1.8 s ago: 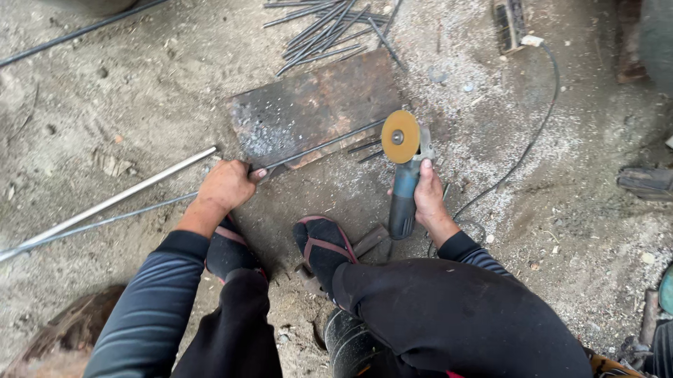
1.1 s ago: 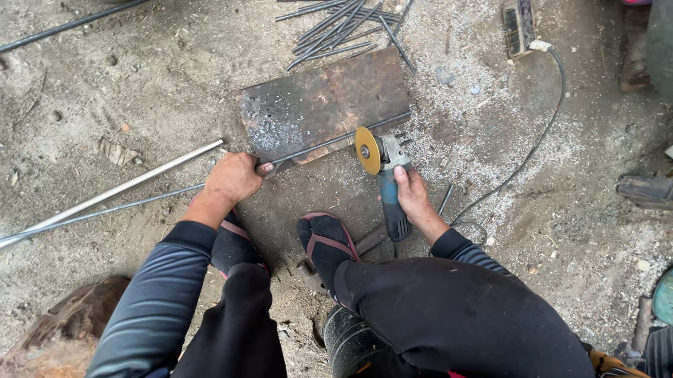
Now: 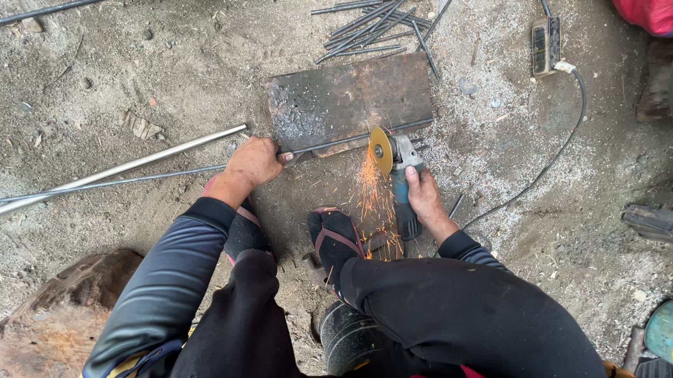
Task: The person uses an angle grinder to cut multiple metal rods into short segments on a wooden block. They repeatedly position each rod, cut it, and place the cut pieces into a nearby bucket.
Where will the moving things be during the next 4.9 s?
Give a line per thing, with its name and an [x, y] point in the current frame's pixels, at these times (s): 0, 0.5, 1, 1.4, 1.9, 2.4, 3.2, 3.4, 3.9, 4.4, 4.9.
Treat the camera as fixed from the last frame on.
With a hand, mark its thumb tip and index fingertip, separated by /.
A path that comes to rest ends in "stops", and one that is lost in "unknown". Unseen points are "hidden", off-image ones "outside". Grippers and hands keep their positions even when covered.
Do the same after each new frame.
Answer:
blue angle grinder with yellow disc: [401, 180] [403, 168] [401, 166] [399, 166] [394, 171] [394, 173] [394, 172] [395, 172] [401, 166] [421, 148] [443, 158]
long thin steel rod: [218, 168] [215, 167] [205, 164] [190, 163] [190, 165] [189, 167] [184, 166] [184, 167] [159, 167] [152, 160] [185, 156]
left hand: [288, 157]/[270, 161] [292, 157]/[273, 160] [282, 154]/[270, 155] [282, 150]/[269, 154] [281, 152]/[267, 156] [286, 151]/[266, 158] [288, 152]/[268, 157] [288, 151]/[268, 156] [285, 152]/[268, 154] [228, 162]/[214, 157] [285, 160]/[262, 134]
right hand: [410, 169]/[404, 168] [413, 155]/[405, 160] [410, 152]/[402, 162] [406, 155]/[401, 155] [404, 154]/[402, 159] [402, 156]/[400, 158] [403, 157]/[397, 162] [403, 157]/[397, 165] [417, 148]/[399, 153] [450, 132]/[418, 134] [479, 153]/[443, 144]

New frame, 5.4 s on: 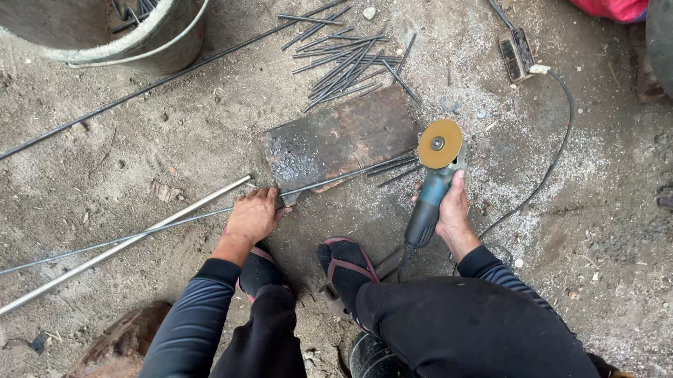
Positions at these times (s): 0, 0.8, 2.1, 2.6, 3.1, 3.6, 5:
blue angle grinder with yellow disc: [434, 182] [440, 183] [438, 187] [398, 202] [399, 203] [399, 195] [398, 178]
long thin steel rod: [208, 214] [218, 215] [220, 213] [218, 215] [217, 215] [215, 218] [227, 190]
left hand: [283, 211]/[271, 192] [275, 196]/[274, 194] [277, 197]/[273, 198] [271, 202]/[273, 199] [278, 198]/[273, 199] [285, 194]/[272, 199] [286, 174]/[274, 173]
right hand: [465, 171]/[434, 170] [471, 173]/[439, 172] [465, 177]/[436, 179] [401, 191]/[400, 189] [401, 192]/[403, 193] [407, 184]/[405, 189] [402, 161]/[399, 161]

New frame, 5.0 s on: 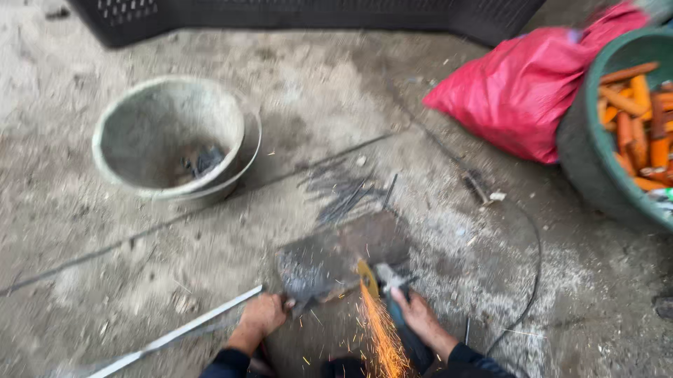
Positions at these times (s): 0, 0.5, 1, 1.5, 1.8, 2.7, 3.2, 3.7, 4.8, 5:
blue angle grinder with yellow disc: [392, 302] [395, 307] [397, 307] [393, 307] [394, 308] [400, 278] [431, 304] [424, 272] [436, 293] [435, 293]
long thin steel rod: [237, 317] [217, 335] [220, 334] [209, 338] [210, 339] [206, 340] [218, 337] [224, 327] [236, 333] [235, 332]
left hand: [291, 301]/[280, 301] [291, 313]/[280, 316] [291, 313]/[281, 320] [293, 312]/[283, 318] [292, 314]/[283, 318] [265, 322]/[255, 322] [283, 314]/[285, 308] [287, 304]/[283, 308] [294, 311]/[273, 323] [295, 311]/[273, 323]
right hand: [393, 285]/[393, 288] [396, 291]/[401, 299] [398, 294]/[402, 303] [393, 291]/[394, 298] [394, 293]/[396, 302] [415, 262]/[393, 266] [451, 288]/[428, 283] [445, 260]/[426, 263] [457, 279]/[432, 277] [456, 280]/[431, 278]

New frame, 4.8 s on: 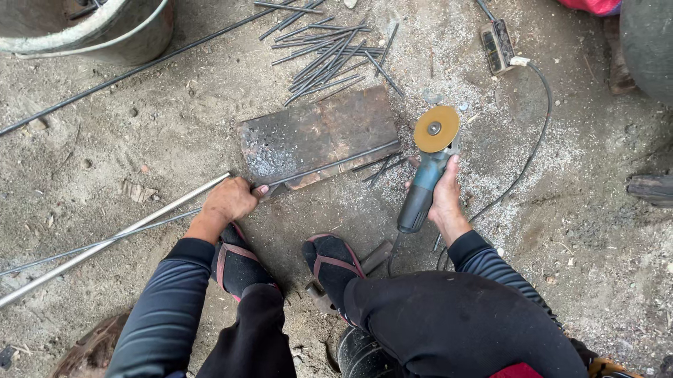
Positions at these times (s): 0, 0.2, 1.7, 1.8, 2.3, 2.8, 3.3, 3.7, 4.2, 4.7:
blue angle grinder with yellow disc: [430, 168] [428, 168] [387, 200] [382, 204] [378, 201] [375, 199] [370, 195] [377, 185] [378, 190] [380, 191]
long thin steel rod: [202, 210] [201, 209] [201, 209] [200, 209] [197, 207] [219, 199] [268, 179] [193, 213] stops
left hand: [267, 186]/[244, 196] [268, 186]/[244, 196] [265, 194]/[247, 196] [270, 188]/[245, 196] [274, 184]/[251, 192] [270, 181]/[248, 188] [259, 187]/[243, 197] [274, 190]/[255, 195] stops
right hand: [458, 156]/[428, 149] [457, 156]/[426, 151] [397, 186]/[386, 193] [391, 191]/[383, 197] [384, 189]/[383, 195] [384, 182]/[378, 186] [373, 185]/[375, 184] [386, 176]/[381, 183] stops

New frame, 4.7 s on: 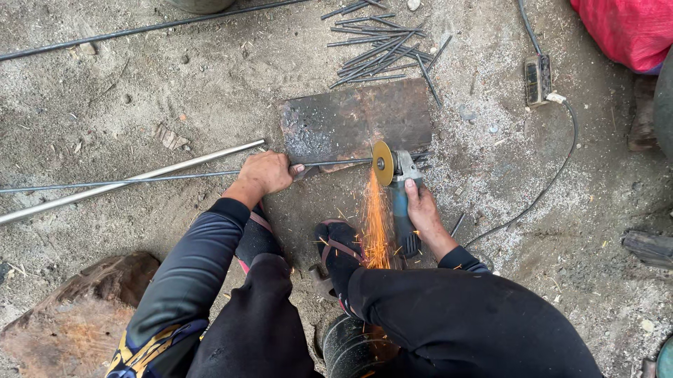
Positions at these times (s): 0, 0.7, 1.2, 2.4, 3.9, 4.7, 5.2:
blue angle grinder with yellow disc: [400, 194] [399, 197] [401, 196] [401, 199] [454, 200] [426, 199] [439, 204]
long thin steel rod: [214, 174] [214, 174] [211, 174] [182, 172] [89, 207] [191, 190] [229, 183]
left hand: [303, 166]/[281, 169] [303, 168]/[282, 170] [302, 168]/[282, 172] [302, 163]/[278, 165] [252, 183]/[244, 186] [284, 175]/[267, 178] [276, 172]/[264, 175]
right hand: [409, 182]/[402, 190] [409, 182]/[403, 189] [410, 183]/[403, 190] [417, 186]/[401, 192] [472, 181]/[434, 176] [458, 195]/[423, 189] [471, 202]/[436, 194]

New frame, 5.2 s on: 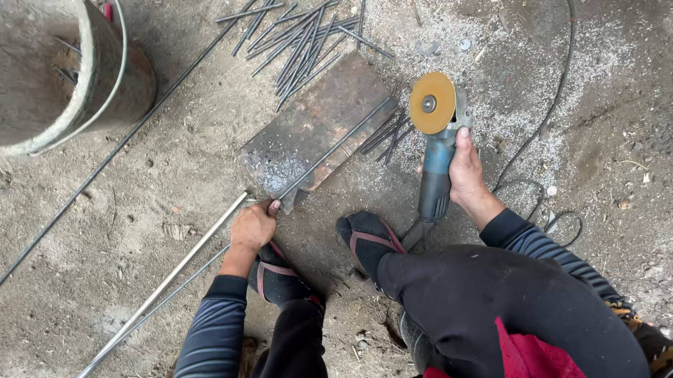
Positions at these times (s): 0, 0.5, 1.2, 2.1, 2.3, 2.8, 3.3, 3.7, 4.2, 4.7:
blue angle grinder with yellow disc: [439, 148] [437, 150] [417, 167] [396, 174] [394, 170] [391, 163] stops
long thin steel rod: [244, 233] [244, 234] [225, 249] [223, 255] [221, 256] [214, 259] stops
right hand: [469, 129]/[434, 138] [466, 132]/[432, 139] [430, 149]/[416, 156] [389, 157]/[398, 154] [390, 155]/[399, 151] [387, 148]/[397, 146] [383, 145]/[391, 151] [384, 144]/[394, 147] [381, 143]/[389, 146] [381, 142]/[385, 144]

